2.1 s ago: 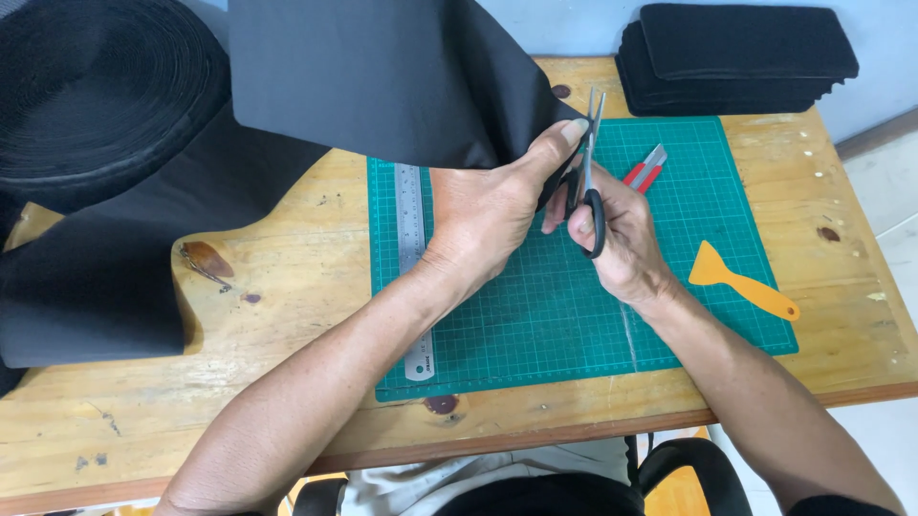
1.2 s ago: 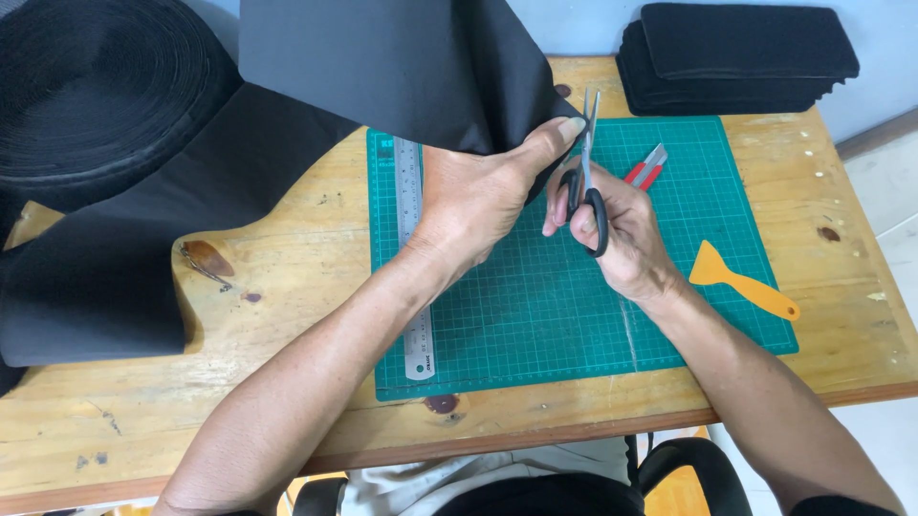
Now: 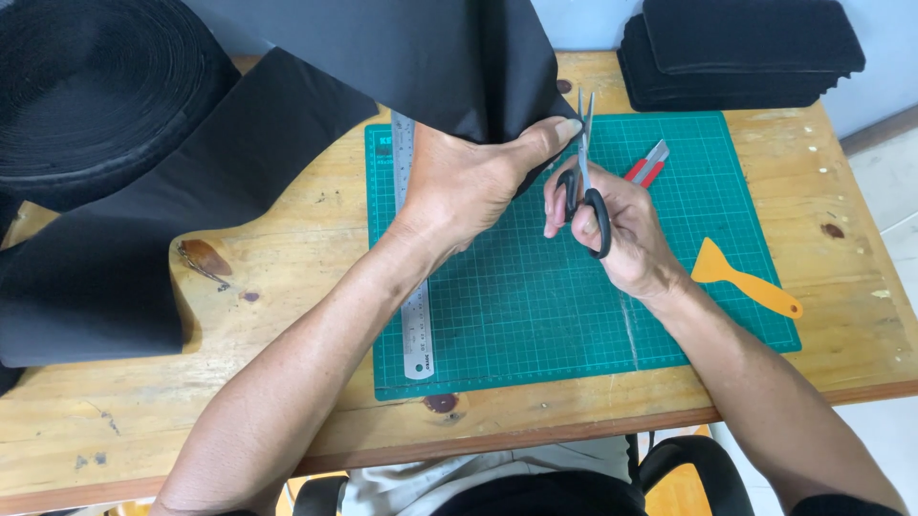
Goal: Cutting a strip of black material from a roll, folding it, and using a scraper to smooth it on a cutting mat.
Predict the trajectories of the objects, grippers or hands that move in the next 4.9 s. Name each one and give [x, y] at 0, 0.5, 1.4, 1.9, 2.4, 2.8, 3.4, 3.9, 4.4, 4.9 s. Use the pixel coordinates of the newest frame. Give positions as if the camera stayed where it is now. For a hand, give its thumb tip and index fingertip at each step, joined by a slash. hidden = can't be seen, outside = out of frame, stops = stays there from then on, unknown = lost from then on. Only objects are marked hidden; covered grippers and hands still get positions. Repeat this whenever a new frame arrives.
black rectangular fabric piece: [423, 50] [435, 45] [447, 47] [448, 47] [452, 47] [447, 40] [447, 40] [443, 43] stops
black-handled scissors: [584, 179] [582, 180] [578, 184] [577, 186] [569, 186] [590, 163] [579, 179] [574, 181] [571, 183] [565, 182]
left hand: [573, 117]/[560, 101] [569, 121]/[560, 100] [567, 125]/[546, 116] [558, 131]/[534, 124] [552, 138]/[506, 136] [553, 119]/[509, 130] [552, 121]/[521, 121] [551, 119]/[511, 120] [549, 118]/[506, 115] [547, 119]/[511, 138]
right hand: [580, 214]/[558, 224] [580, 218]/[557, 227] [577, 220]/[554, 230] [579, 224]/[557, 236] [564, 226]/[564, 247] [584, 198]/[572, 222] [582, 222]/[561, 228] [571, 220]/[567, 233] [572, 221]/[553, 231] [562, 223]/[562, 242]

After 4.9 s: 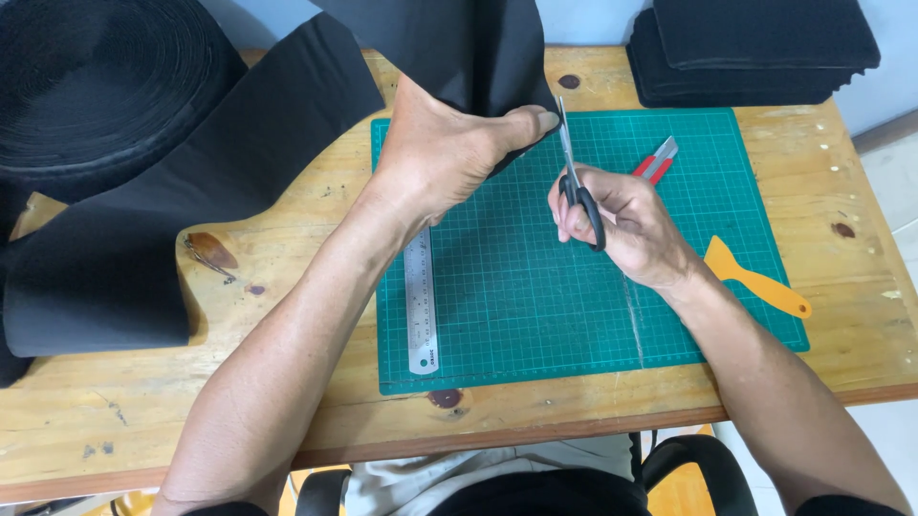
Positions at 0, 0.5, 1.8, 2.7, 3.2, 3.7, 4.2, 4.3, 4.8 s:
black rectangular fabric piece: [445, 36] [443, 37] [441, 33] [381, 37] [476, 79] [379, 47] [396, 54] [405, 50] [463, 102]
black-handled scissors: [572, 176] [575, 180] [574, 178] [582, 170] [676, 100] [699, 79] [698, 86] [681, 87] [703, 90]
left hand: [555, 112]/[518, 131] [556, 115]/[535, 127] [560, 117]/[532, 110] [558, 70]/[548, 95] [610, 148]/[582, 131] [480, 25]/[445, 12] [489, 36]/[453, 10] [482, 30]/[446, 6] [561, 93]/[550, 81]
right hand: [569, 218]/[568, 238] [576, 217]/[568, 238] [575, 220]/[566, 240] [569, 203]/[582, 227] [624, 144]/[663, 116] [673, 102]/[644, 99] [657, 125]/[641, 101] [637, 128]/[632, 114] [649, 131]/[673, 97]

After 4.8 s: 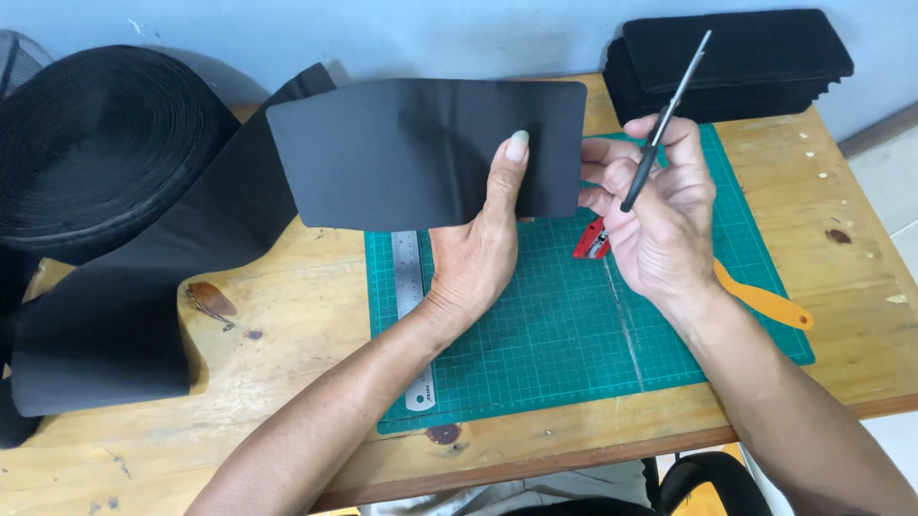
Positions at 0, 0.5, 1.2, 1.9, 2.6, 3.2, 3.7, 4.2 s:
black rectangular fabric piece: [430, 153] [499, 167] [372, 119] [369, 117] [502, 154] [511, 204] [504, 196] [506, 180]
black-handled scissors: [660, 126] [682, 113] [669, 156] [684, 196] [703, 204] stops
left hand: [520, 141]/[513, 127] [570, 177]/[549, 145] [472, 106]/[417, 73] [463, 101]/[431, 77] [522, 129]/[459, 130] [434, 197]/[425, 138] [477, 204]/[470, 191] [404, 164]/[404, 115]
right hand: [614, 166]/[635, 132] [632, 154]/[670, 124] [651, 188]/[678, 178] [696, 219]/[707, 224] [580, 189]/[589, 183] [636, 196]/[579, 185] [605, 174]/[615, 159] [613, 159]/[655, 142]

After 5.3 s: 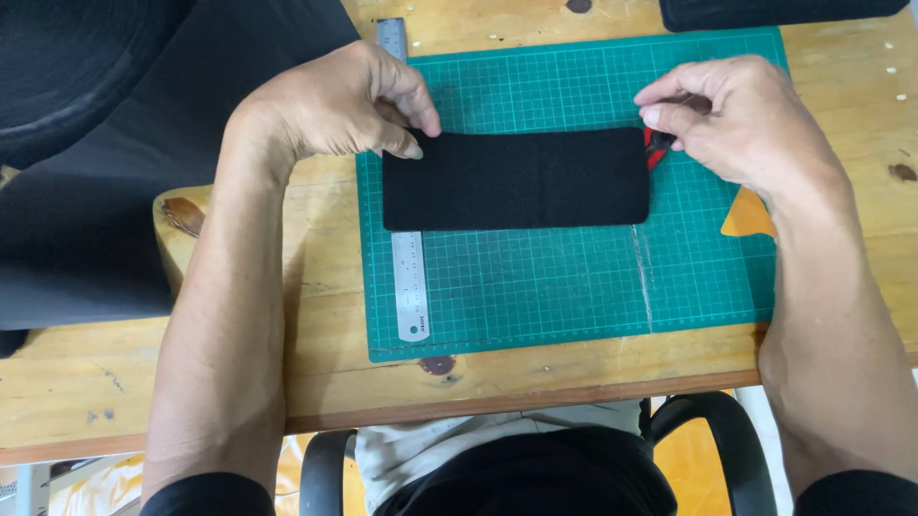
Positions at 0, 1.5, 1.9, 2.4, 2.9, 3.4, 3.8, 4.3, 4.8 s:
black rectangular fabric piece: [516, 179] [560, 14] outside outside outside [529, 32] [504, 99] [465, 243] [469, 227]
left hand: [415, 159]/[436, 137] outside outside outside outside [349, 23]/outside [343, 90]/outside [485, 213]/[464, 156] [496, 231]/[494, 173]
right hand: [648, 113]/[635, 105] outside outside outside outside [715, 47]/outside [668, 130]/[680, 28] [599, 217]/[582, 176] [762, 229]/[780, 197]

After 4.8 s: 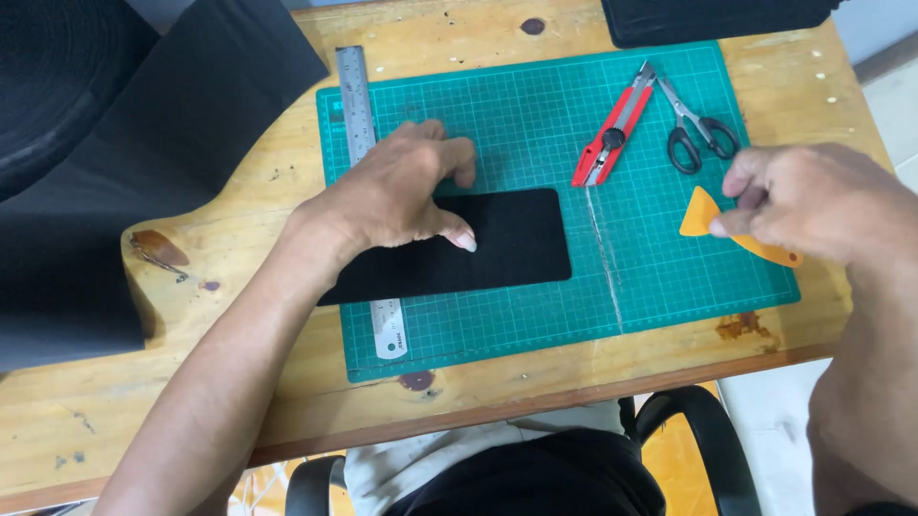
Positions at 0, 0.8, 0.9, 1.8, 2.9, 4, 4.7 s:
orange plastic scraper: [737, 231] [737, 231] [737, 231] [703, 236] [550, 194] [442, 214] [458, 219]
left hand: [468, 248]/[462, 193] [459, 279]/[458, 221] [459, 279]/[458, 221] [458, 279]/[459, 222] [460, 279]/[461, 224] [455, 279]/[440, 225] [454, 277]/[444, 219]
right hand: [717, 233]/[732, 202] [722, 252]/[716, 235] [723, 246]/[725, 229] [723, 243]/[712, 217] [597, 190]/[579, 186] [502, 210]/[474, 212] [540, 221]/[523, 227]

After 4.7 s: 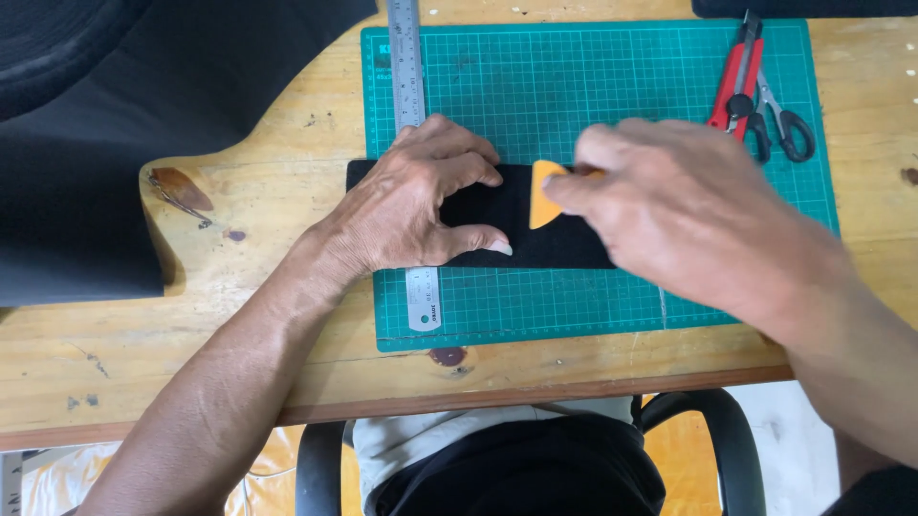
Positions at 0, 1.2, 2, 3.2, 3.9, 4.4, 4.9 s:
orange plastic scraper: [562, 191] [549, 231] [538, 244] [592, 200] [563, 173] [573, 186] [642, 197]
left hand: [504, 251]/[496, 186] [503, 247]/[502, 172] [507, 243]/[507, 171] [509, 240]/[508, 168] [514, 239]/[511, 167] [515, 234]/[512, 165] [514, 230]/[510, 161]
right hand: [604, 199]/[584, 203] [572, 244]/[564, 230] [530, 257]/[547, 243] [633, 211]/[593, 202] [580, 191]/[564, 176] [597, 206]/[563, 181] [683, 228]/[633, 190]

